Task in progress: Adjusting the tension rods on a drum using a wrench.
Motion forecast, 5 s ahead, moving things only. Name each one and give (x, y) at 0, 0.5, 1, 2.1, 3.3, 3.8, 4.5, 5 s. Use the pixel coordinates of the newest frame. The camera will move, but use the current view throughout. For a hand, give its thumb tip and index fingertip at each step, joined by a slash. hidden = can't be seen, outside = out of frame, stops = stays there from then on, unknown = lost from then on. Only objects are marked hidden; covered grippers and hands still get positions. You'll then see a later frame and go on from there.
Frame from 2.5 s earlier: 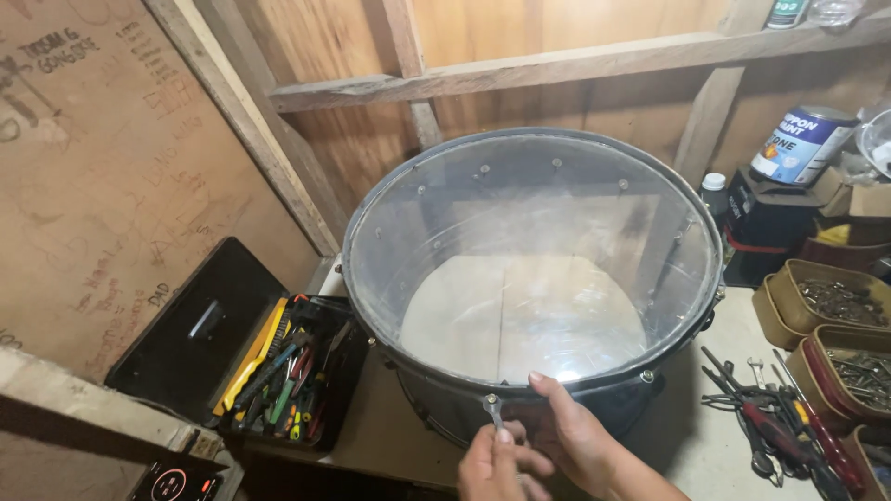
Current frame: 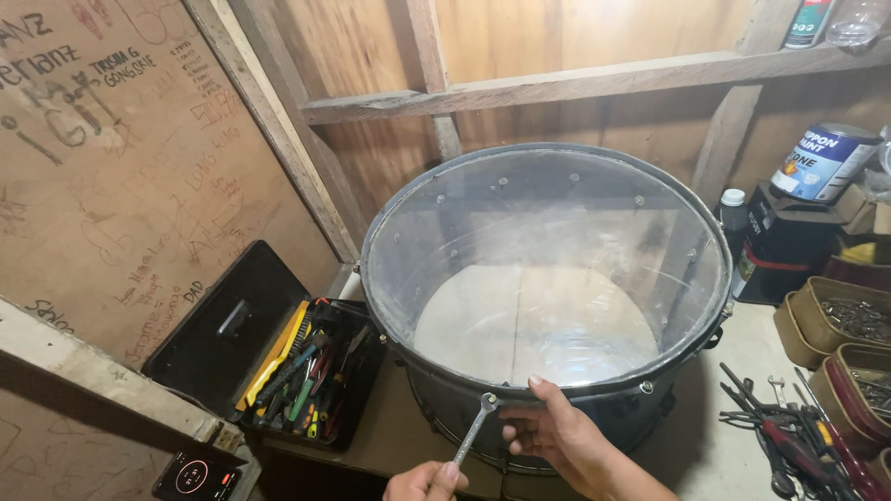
silver wrench: hidden (452, 417) (452, 415) hidden hidden (537, 430) (467, 434) (453, 409)

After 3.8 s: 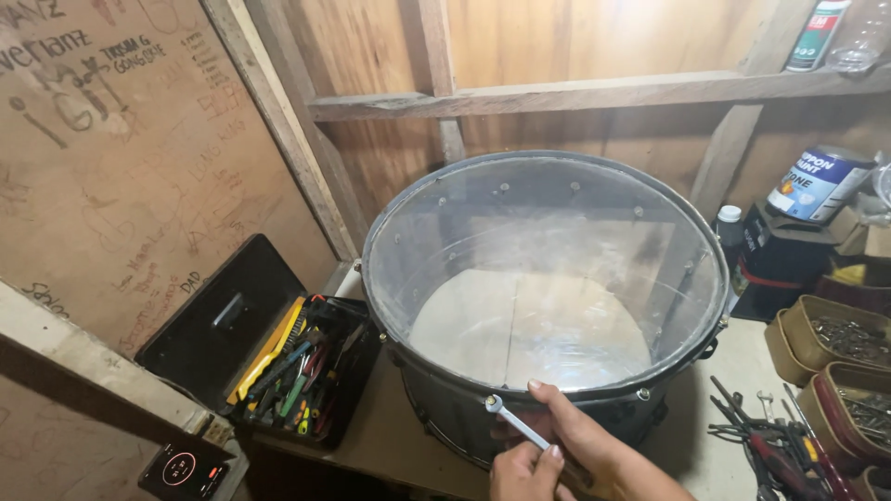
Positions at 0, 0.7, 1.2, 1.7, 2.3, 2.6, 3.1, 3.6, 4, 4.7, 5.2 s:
silver wrench: (529, 433) (459, 433) (447, 408) (486, 446) (495, 445) (411, 403) (438, 419) (384, 336) (452, 428) (445, 412) (446, 398)
black drum with clear head: (544, 298) (544, 298) (544, 298) (544, 298) (544, 298) (544, 298) (527, 308) (544, 300) stops
metal tension rod: (493, 404) (492, 400) (490, 399) (491, 402) (393, 335) stops
metal tension rod: (643, 395) (643, 395) (643, 395) (643, 395) (643, 395) (643, 395) (643, 395) (643, 395) (643, 395) (490, 403) (488, 399)
left hand: (555, 448)/(560, 476) (439, 447)/(447, 459) (430, 407)/(427, 418) (490, 473)/(494, 485) (520, 458)/(534, 473) (430, 418)/(435, 407) (458, 432)/(414, 380) (396, 355)/(390, 324) (437, 443)/(445, 441) (438, 413)/(438, 414) (438, 398)/(429, 399)
right hand: (531, 384)/(493, 426) (538, 378)/(492, 418) (539, 381)/(492, 420) (536, 383)/(487, 420) (554, 406)/(511, 428) (725, 378)/(689, 401) (658, 363)/(658, 408) (573, 387)/(551, 426) (536, 386)/(503, 421) (529, 385)/(485, 418) (538, 378)/(483, 423)

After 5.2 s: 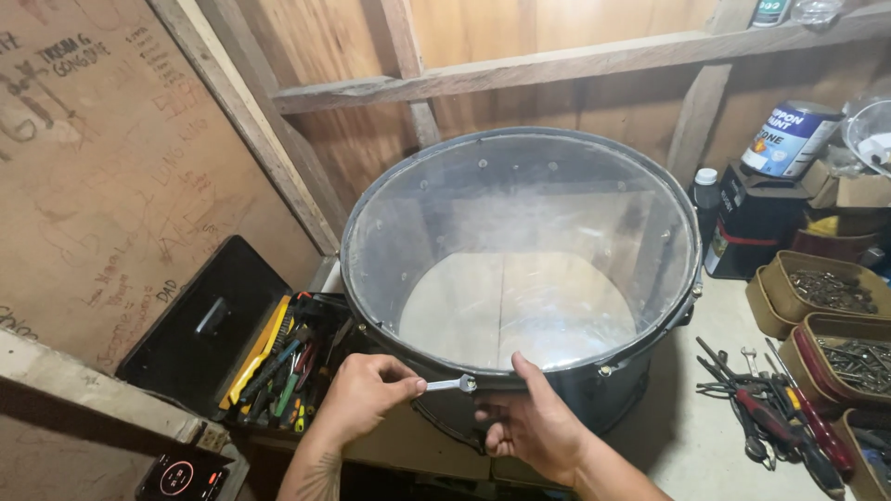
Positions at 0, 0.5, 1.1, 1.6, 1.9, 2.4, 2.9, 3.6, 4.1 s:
silver wrench: (432, 385) (431, 389) (505, 414) (463, 418) (439, 420) (430, 396) (501, 420) (450, 421) (431, 393)
left hand: (424, 386)/(415, 388) (418, 386)/(409, 394) (529, 430)/(538, 453) unknown
right hand: (520, 356)/(470, 406) (514, 361)/(466, 408) (503, 368)/(473, 417) (510, 367)/(459, 410) (511, 366)/(465, 406) (512, 368)/(468, 402) (502, 369)/(481, 423) (512, 367)/(470, 402) (512, 365)/(473, 402)

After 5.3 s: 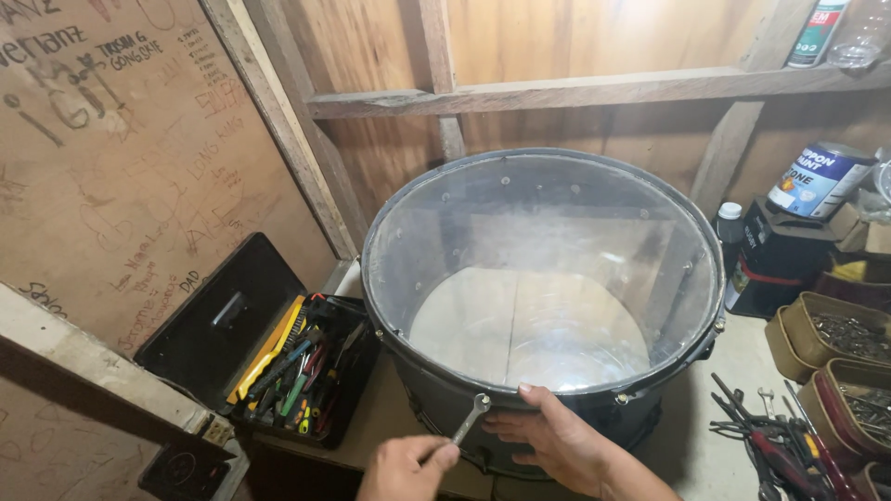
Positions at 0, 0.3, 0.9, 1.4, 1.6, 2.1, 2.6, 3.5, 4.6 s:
silver wrench: (459, 434) (448, 405) (449, 391) (447, 401) (446, 415) (514, 447) (507, 464) (468, 414) (479, 422)
left hand: (453, 450)/(452, 443) (435, 407)/(432, 405) (439, 386)/(433, 385) (435, 397)/(429, 404) (434, 418)/(429, 420) (523, 457)/(524, 469) (516, 477)/(524, 476) (472, 413)/(468, 411) (479, 419)/(484, 429)

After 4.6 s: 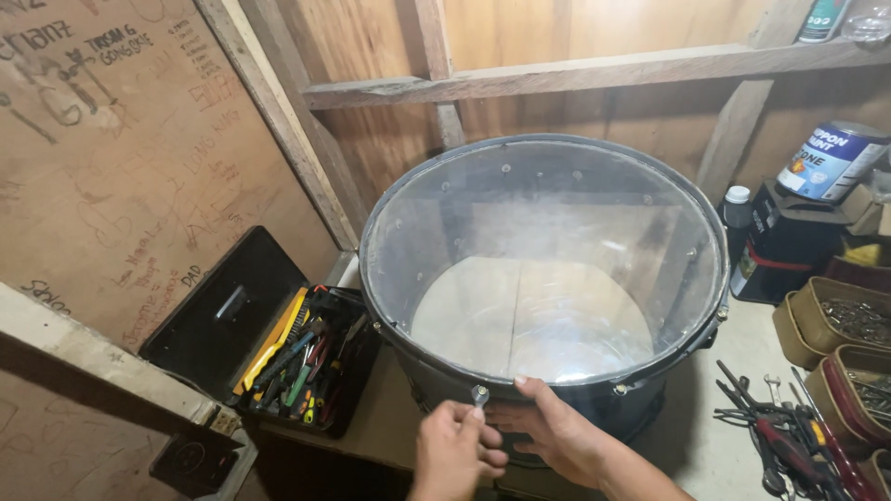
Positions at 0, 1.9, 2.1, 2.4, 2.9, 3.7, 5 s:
silver wrench: (477, 412) hidden hidden hidden hidden (533, 445) (534, 442)
right hand: (522, 375)/(476, 410) (522, 375)/(482, 407) (523, 375)/(483, 407) (526, 375)/(482, 406) (528, 374)/(478, 409) (527, 382)/(511, 428) (528, 383)/(505, 425)

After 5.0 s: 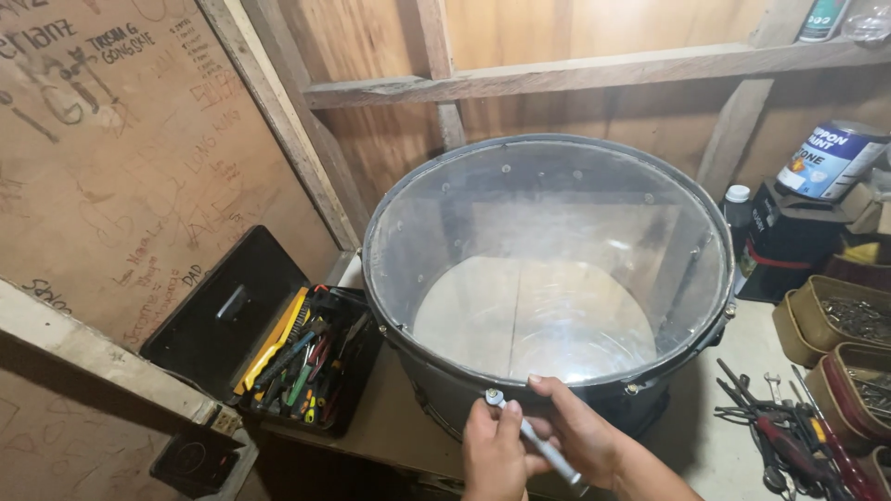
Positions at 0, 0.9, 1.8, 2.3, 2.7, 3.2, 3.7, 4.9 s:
silver wrench: (537, 441) (505, 446) (477, 411) (482, 415) (486, 419) (493, 443) (476, 407) (491, 448)
left hand: (513, 402)/(514, 413) (503, 415)/(508, 427) (481, 412)/(479, 432) (484, 409)/(503, 421) (484, 413)/(494, 417) (496, 415)/(509, 432) (486, 411)/(486, 425) (497, 406)/(510, 422)
right hand: (532, 382)/(509, 424) (531, 378)/(488, 416) (538, 379)/(486, 410) (538, 376)/(482, 410) (535, 379)/(481, 407) (534, 378)/(481, 409) (538, 379)/(485, 409) (534, 381)/(479, 414)

